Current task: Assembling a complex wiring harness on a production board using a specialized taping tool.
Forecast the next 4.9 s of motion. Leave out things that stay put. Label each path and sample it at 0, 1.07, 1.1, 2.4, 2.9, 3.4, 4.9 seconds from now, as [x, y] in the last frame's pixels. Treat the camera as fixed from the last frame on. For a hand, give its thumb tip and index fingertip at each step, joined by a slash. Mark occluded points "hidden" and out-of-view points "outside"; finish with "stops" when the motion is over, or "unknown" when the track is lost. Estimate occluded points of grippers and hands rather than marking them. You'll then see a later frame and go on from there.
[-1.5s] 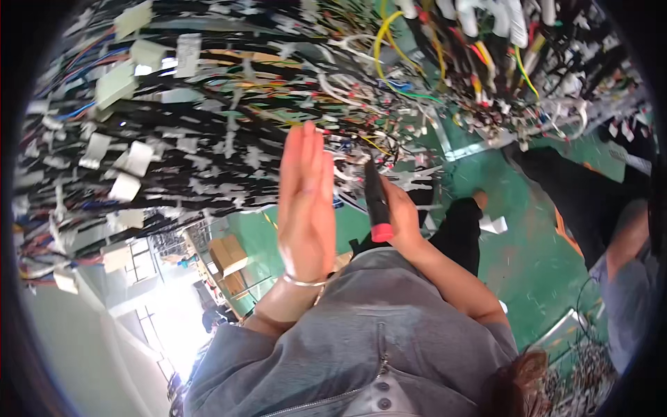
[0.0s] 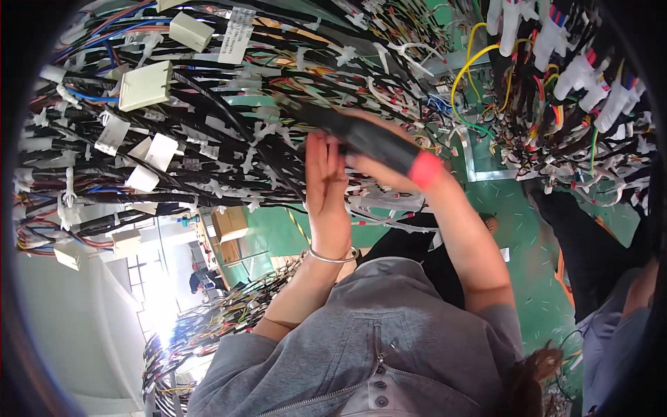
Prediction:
black cable tie gun with red cap: [370, 140] [450, 189] [452, 187] [412, 191] [411, 224] [510, 264] [476, 217]
harness branch with yellow wire and white plug: [313, 141] [347, 139] [351, 139] [348, 166] [366, 165] [377, 164] hidden
left hand: [339, 172]/[310, 133] [348, 149]/[345, 141] [349, 149]/[346, 141] [339, 174]/[339, 161] [395, 208]/[405, 179] [426, 195]/[426, 190] [423, 188]/[413, 183]
right hand: [351, 160]/[337, 116] [440, 215]/[420, 184] [440, 213]/[420, 183] [400, 198]/[401, 148] [412, 227]/[443, 173] [495, 262]/[508, 234] [463, 216]/[473, 201]

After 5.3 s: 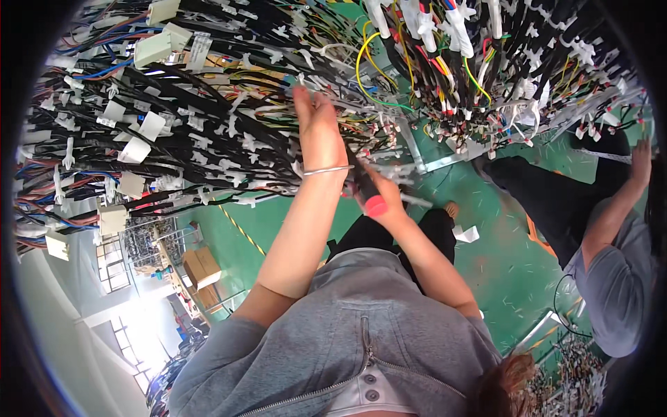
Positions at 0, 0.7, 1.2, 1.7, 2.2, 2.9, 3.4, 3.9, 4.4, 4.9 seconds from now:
black cable tie gun with red cap: [366, 188] [389, 214] [419, 235] [456, 240] [458, 225] [437, 226] [451, 217] [438, 194] [441, 188] [441, 187]
harness bundle with white sleeves and blue connectors: [328, 68] [346, 119] [375, 134] [359, 149] [353, 162] [353, 171] [346, 174] [334, 175] stops
left hand: [325, 98]/[301, 84] [344, 112]/[340, 92] [351, 120]/[363, 85] [351, 151]/[365, 100] [347, 169]/[365, 101] [345, 174]/[367, 105] [333, 171]/[351, 127] [328, 172]/[345, 140] [327, 175]/[344, 148] [327, 174]/[343, 150]
right hand: [354, 189]/[359, 163] [379, 221]/[382, 195] [395, 233]/[402, 206] [436, 247]/[427, 233] [443, 230]/[432, 213] [423, 235]/[407, 218] [431, 232]/[422, 216] [430, 205]/[404, 199] stops

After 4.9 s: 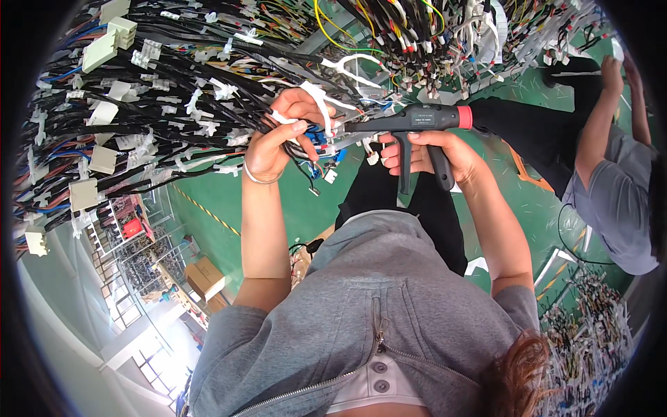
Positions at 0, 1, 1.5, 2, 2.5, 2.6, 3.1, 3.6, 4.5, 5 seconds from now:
black cable tie gun with red cap: [417, 120] [457, 129] [422, 79] [430, 77] [414, 74] [413, 74] [402, 63] [435, 118] [420, 147] [419, 143]
harness bundle with white sleeves and blue connectors: [304, 120] [312, 110] [307, 112] [305, 113] [304, 114] [304, 117] [303, 117] [305, 119] [312, 107] [314, 110]
left hand: [301, 124]/[313, 101] [308, 110]/[315, 101] [301, 131]/[306, 130] [298, 137]/[302, 135] [290, 141]/[295, 141] [288, 143]/[294, 143] [290, 144]/[294, 144] [294, 134]/[298, 137] [293, 113]/[295, 115] [295, 114]/[296, 118]
right hand: [412, 135]/[386, 140] [443, 144]/[429, 133] [420, 89]/[397, 104] [430, 92]/[404, 109] [417, 89]/[394, 109] [416, 90]/[394, 110] [411, 85]/[395, 105] [419, 133]/[412, 147] [405, 156]/[387, 143] [405, 157]/[386, 144]

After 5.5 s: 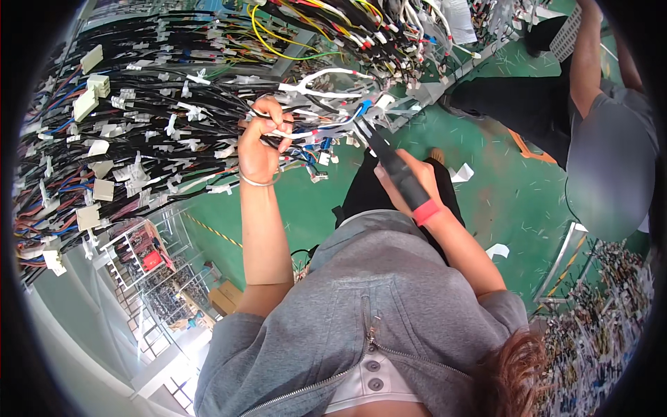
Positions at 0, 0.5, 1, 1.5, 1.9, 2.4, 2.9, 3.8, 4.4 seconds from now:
black cable tie gun with red cap: [397, 171] [406, 153] [403, 147] [396, 174] [426, 166] [403, 155] [405, 150] [424, 182] [445, 169]
harness bundle with white sleeves and blue connectors: [292, 115] [288, 113] [287, 117] [290, 113] [291, 110] [289, 112] [288, 116] [291, 101] [305, 100]
left hand: [271, 120]/[277, 117] [294, 99]/[299, 93] [295, 98]/[301, 95] [293, 93]/[301, 88] [291, 91]/[296, 86] [291, 96]/[299, 93] [292, 99]/[300, 95] [291, 91]/[290, 76] [309, 100]/[298, 74]
right hand: [380, 169]/[386, 159] [385, 170]/[374, 163] [391, 162]/[368, 152] [376, 176]/[378, 168] [412, 177]/[413, 161] [386, 168]/[371, 154] [387, 165]/[371, 150] [432, 188]/[437, 181] [432, 178]/[438, 172]

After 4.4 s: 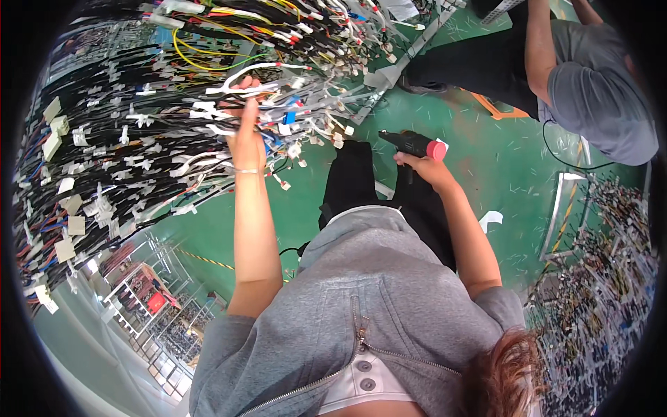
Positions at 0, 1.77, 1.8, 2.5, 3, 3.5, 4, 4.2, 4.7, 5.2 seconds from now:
black cable tie gun with red cap: [412, 144] [362, 148] [364, 148] [470, 179] [519, 200] [505, 208] [497, 211] [498, 212] [500, 218] [501, 221]
harness bundle with white sleeves and blue connectors: [250, 104] [246, 138] [248, 136] [264, 120] [281, 130] [290, 134] [296, 132] stops
left hand: [253, 102]/[239, 81] [344, 162]/[342, 154] [345, 161]/[343, 153] [348, 137]/[338, 125] [372, 131]/[373, 122] [382, 135]/[381, 126] [377, 120]/[375, 115] [379, 119]/[375, 114] [383, 120]/[381, 116] [383, 119]/[382, 115]
right hand: [400, 156]/[406, 148] [356, 168]/[349, 161] [357, 167]/[350, 160] [463, 196]/[457, 180] [502, 216]/[491, 193] [486, 213]/[478, 210] [478, 217]/[471, 201] [481, 217]/[471, 201] [483, 219]/[472, 204] [482, 223]/[476, 205]

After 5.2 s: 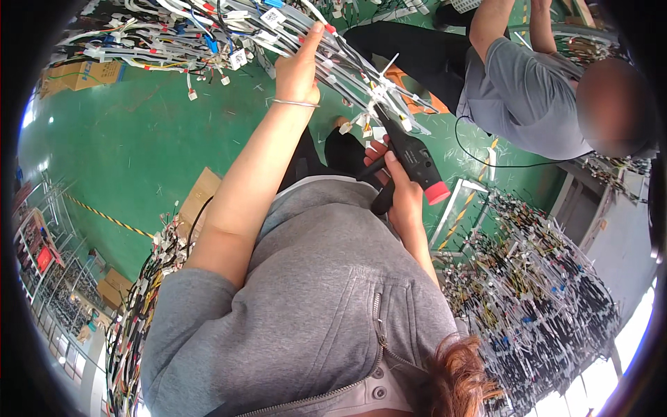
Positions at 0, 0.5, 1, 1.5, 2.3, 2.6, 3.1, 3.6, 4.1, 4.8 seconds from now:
black cable tie gun with red cap: [412, 156] [409, 152] [402, 178] [406, 162] [396, 166] [397, 191] [414, 149] [402, 133] [384, 153] [368, 164]
harness bundle with white sleeves and blue connectors: [235, 17] [235, 18] [232, 17] [234, 14] [236, 13] [231, 11] [215, 21] [213, 31] [185, 23] [190, 0]
left hand: [320, 28]/[318, 30] [321, 30]/[317, 30] [315, 26]/[313, 29] [315, 26]/[317, 29] [318, 28]/[319, 30] [313, 32]/[316, 30] [272, 63]/[290, 60] [273, 70]/[289, 65] [243, 88]/[252, 81] [179, 58]/[193, 3]
right hand: [392, 152]/[385, 139] [390, 147]/[379, 137] [389, 180]/[395, 165] [390, 161]/[380, 147] [379, 162]/[373, 159] [394, 186]/[399, 176] [413, 156]/[389, 156] [398, 132]/[372, 141] [373, 163]/[378, 150] [367, 173]/[375, 157]

